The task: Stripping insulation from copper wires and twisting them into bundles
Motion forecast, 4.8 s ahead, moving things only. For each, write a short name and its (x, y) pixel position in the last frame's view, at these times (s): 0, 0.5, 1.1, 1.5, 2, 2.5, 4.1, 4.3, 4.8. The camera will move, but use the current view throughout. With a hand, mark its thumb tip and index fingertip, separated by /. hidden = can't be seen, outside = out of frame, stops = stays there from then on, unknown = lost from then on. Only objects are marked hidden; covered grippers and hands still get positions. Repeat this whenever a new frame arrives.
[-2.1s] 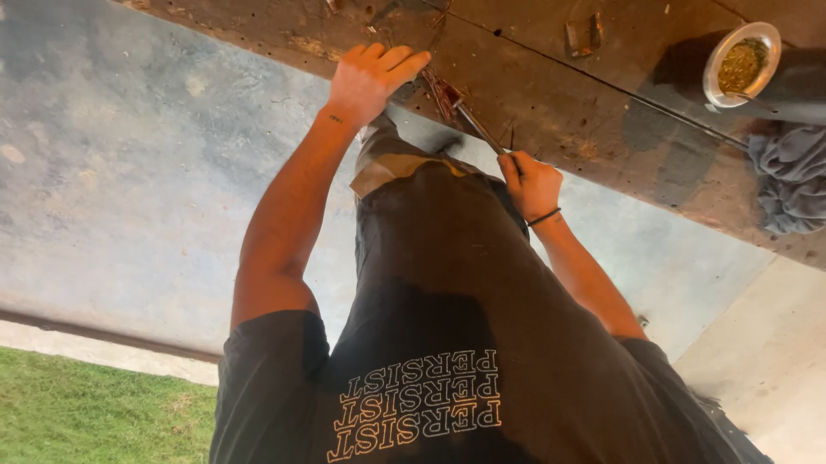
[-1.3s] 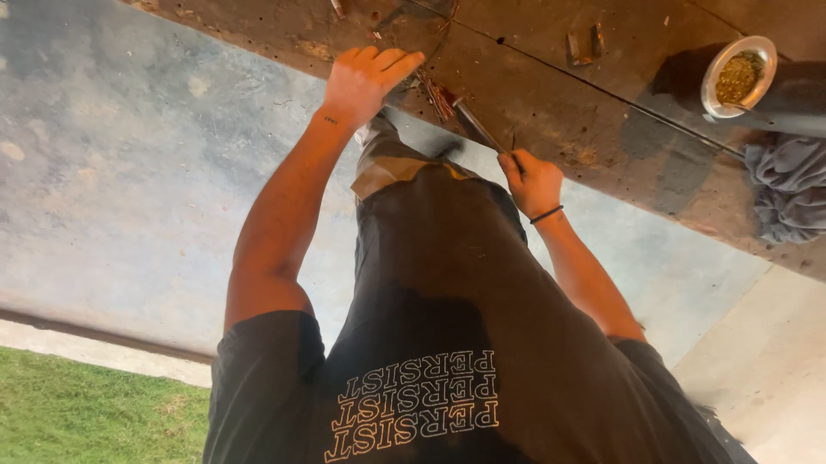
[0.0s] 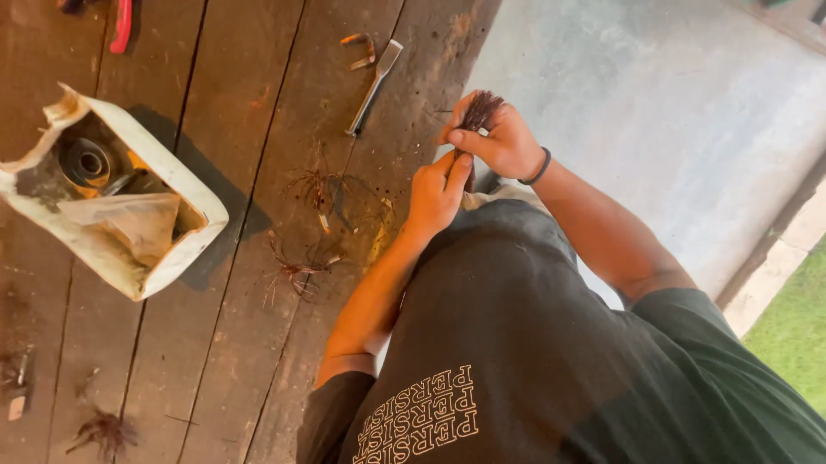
bundle of copper wires: (472, 129) (579, 168) (656, 151) (601, 166) (542, 159) (490, 212) (474, 128) (520, 64) (505, 165)
left hand: (468, 155)/(465, 178) (590, 185)/(568, 207) (653, 168)/(623, 182) (594, 181)/(588, 205) (562, 180)/(576, 161) (481, 191)/(493, 197) (452, 228)/(455, 220) (422, 230)/(427, 226) (443, 228)/(445, 221)
right hand: (446, 141)/(450, 128) (568, 127)/(556, 135) (691, 62)/(682, 103) outside (542, 197)/(541, 182) (506, 220)/(512, 248) (477, 143)/(490, 147) (533, 87)/(535, 97) (498, 168)/(500, 185)

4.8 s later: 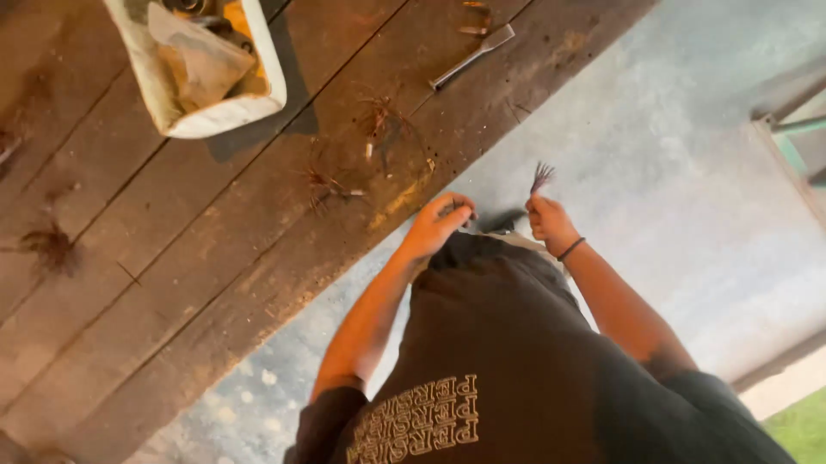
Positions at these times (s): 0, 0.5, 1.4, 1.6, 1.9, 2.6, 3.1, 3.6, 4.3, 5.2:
bundle of copper wires: (537, 188) (526, 176) (616, 80) (755, 170) (542, 196) (574, 223) (567, 206) (500, 192) (438, 176) (420, 221)
left hand: (466, 207)/(469, 202) (494, 211)/(498, 209) (481, 225)/(484, 218) (493, 219)/(495, 211) (491, 220)/(493, 215) (597, 233)/(595, 217) (597, 213)/(589, 198) (516, 207)/(516, 179) (433, 192)/(439, 177) (417, 221)/(415, 214)
right hand: (530, 188)/(525, 204) (530, 166)/(535, 161) (608, 127)/(617, 133) (669, 134)/(652, 139) (536, 221)/(543, 228) (572, 259)/(581, 246) (573, 221)/(580, 218) (519, 199)/(521, 188) (449, 182)/(457, 182) (424, 226)/(433, 218)

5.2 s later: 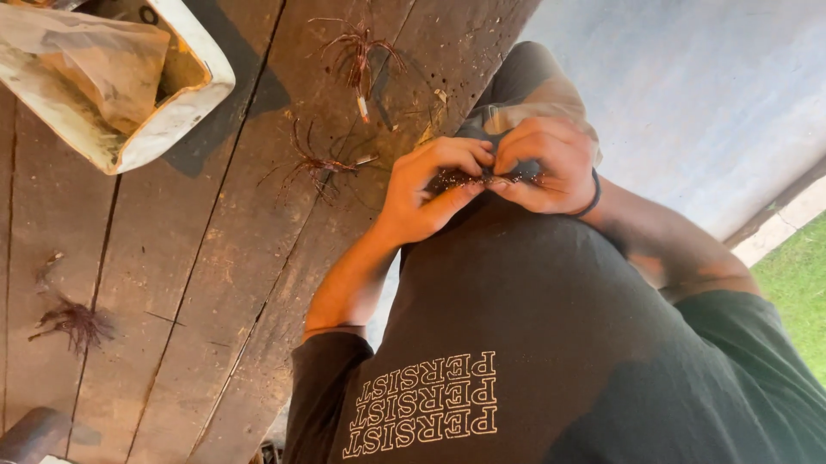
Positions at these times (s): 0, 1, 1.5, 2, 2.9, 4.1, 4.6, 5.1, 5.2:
bundle of copper wires: (485, 180) (458, 128) (480, 100) (493, 129) (496, 111) (506, 156) (494, 170) (556, 67) outside
left hand: (486, 186)/(480, 175) (496, 136)/(498, 131) (494, 95)/(499, 96) (480, 118)/(483, 151) (476, 57)/(510, 32) (486, 140)/(485, 123) (467, 171)/(466, 146) (402, 38)/(407, 20) (352, 45)/(347, 6)
right hand: (490, 184)/(498, 169) (504, 191)/(484, 108) (498, 147)/(493, 151) (490, 132)/(498, 150) (503, 137)/(513, 161) (544, 174)/(558, 189) (526, 178)/(542, 189) (579, 106)/(595, 134) (716, 29)/(746, 47)

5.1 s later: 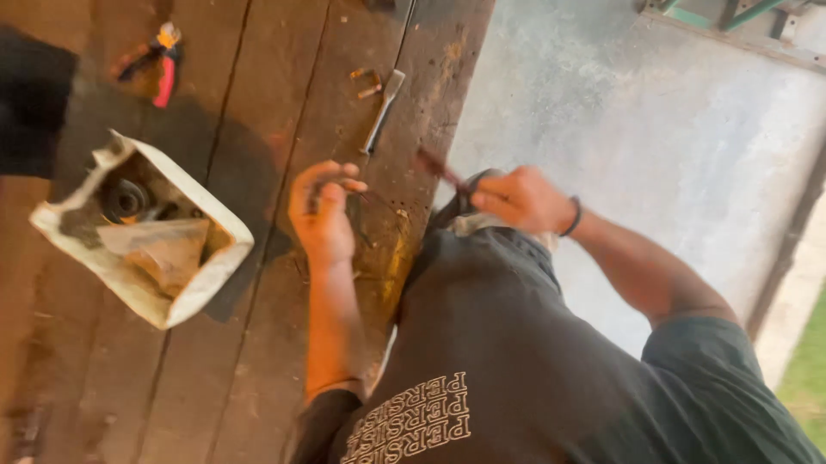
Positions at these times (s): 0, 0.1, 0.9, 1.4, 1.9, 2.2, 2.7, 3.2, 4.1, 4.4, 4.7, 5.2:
bundle of copper wires: (452, 178) (497, 110) (698, 90) (558, 161) (457, 212) (438, 232) (435, 254) (398, 243) (406, 232) (410, 238) (405, 233) (399, 237)
left hand: (340, 189)/(343, 179) (310, 200)/(306, 182) (413, 251)/(417, 241) (415, 252)/(413, 238) (430, 244)/(429, 226) (444, 258)/(436, 211) (439, 249)/(442, 224) (409, 251)/(401, 211) (406, 247)/(399, 240) (403, 251)/(401, 242) (413, 252)/(399, 225) (414, 246)/(409, 242)
right hand: (475, 196)/(499, 210) (535, 131)/(561, 134) (601, 84)/(590, 98) (575, 135)/(591, 127) (482, 236)/(500, 237) (456, 248)/(469, 241) (441, 253)/(437, 218) (414, 242)/(412, 238) (405, 244)/(414, 237) (413, 236)/(417, 239) (412, 227)/(416, 227) (402, 238)/(411, 233)

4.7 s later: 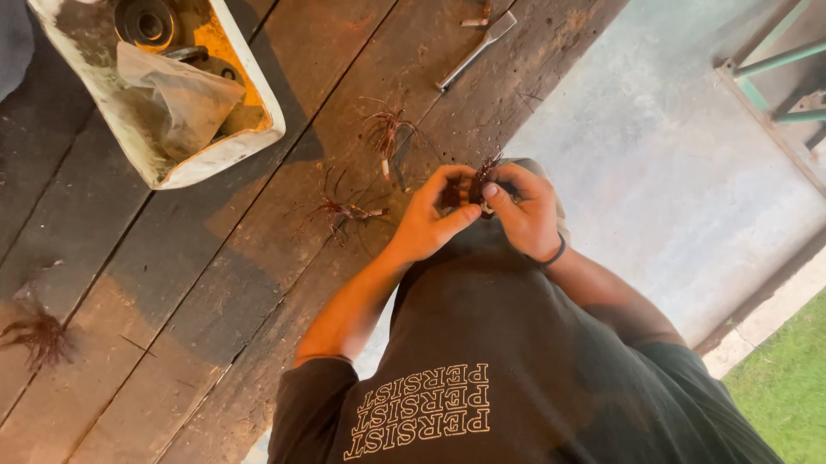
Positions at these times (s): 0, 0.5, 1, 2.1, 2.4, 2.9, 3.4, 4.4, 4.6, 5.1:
bundle of copper wires: (479, 186) (469, 188) (470, 190) (473, 185) (451, 179) (454, 188) (459, 191) (465, 179) stops
left hand: (481, 208)/(474, 175) (477, 203)/(473, 197) (470, 201)/(473, 196) (472, 196)/(472, 187) (459, 189)/(466, 177) (460, 197)/(467, 185) (474, 202)/(475, 188) (476, 191)/(476, 185) stops
right hand: (489, 183)/(491, 184) (475, 190)/(486, 189) (485, 194)/(497, 195) (486, 187)/(487, 183) (474, 185)/(478, 192) (464, 197)/(469, 197) (481, 187)/(491, 188) (478, 189)/(483, 177) (476, 187)/(482, 183) (489, 174)/(491, 178)

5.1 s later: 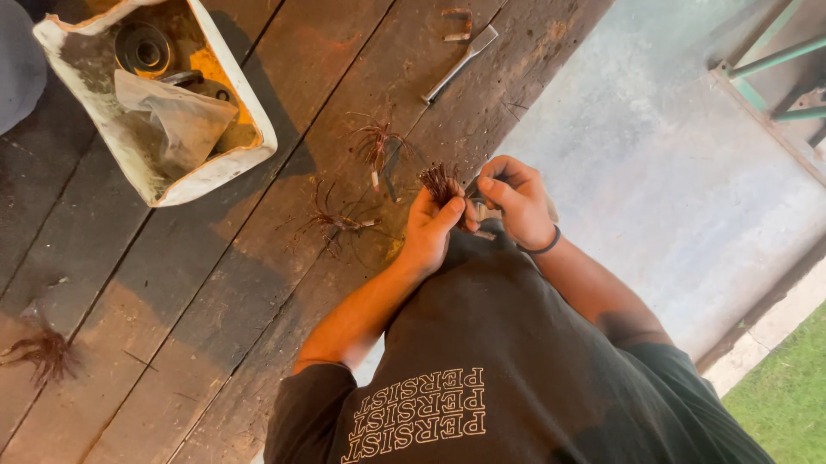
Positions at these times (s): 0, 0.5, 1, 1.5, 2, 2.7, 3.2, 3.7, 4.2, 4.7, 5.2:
bundle of copper wires: (445, 191) (442, 203) (460, 235) (450, 211) (450, 209) (454, 206) (457, 202) (447, 199) (434, 194) (448, 200) (443, 199)
left hand: (462, 202)/(461, 196) (460, 209)/(459, 208) (476, 233)/(473, 227) (464, 216)/(460, 212) (467, 214)/(462, 210) (473, 211)/(470, 207) (469, 207)/(463, 206) (466, 204)/(464, 197) (453, 201)/(455, 195) (468, 205)/(463, 200) (466, 206)/(463, 199)
right hand: (472, 184)/(475, 188) (530, 159)/(522, 160) (485, 208)/(491, 212) (469, 208)/(474, 198) (469, 207)/(475, 207) (478, 186)/(477, 188) (465, 200)/(472, 192) (467, 189)/(469, 190) (480, 189)/(481, 180) (464, 202)/(467, 194) (477, 191)/(482, 190)

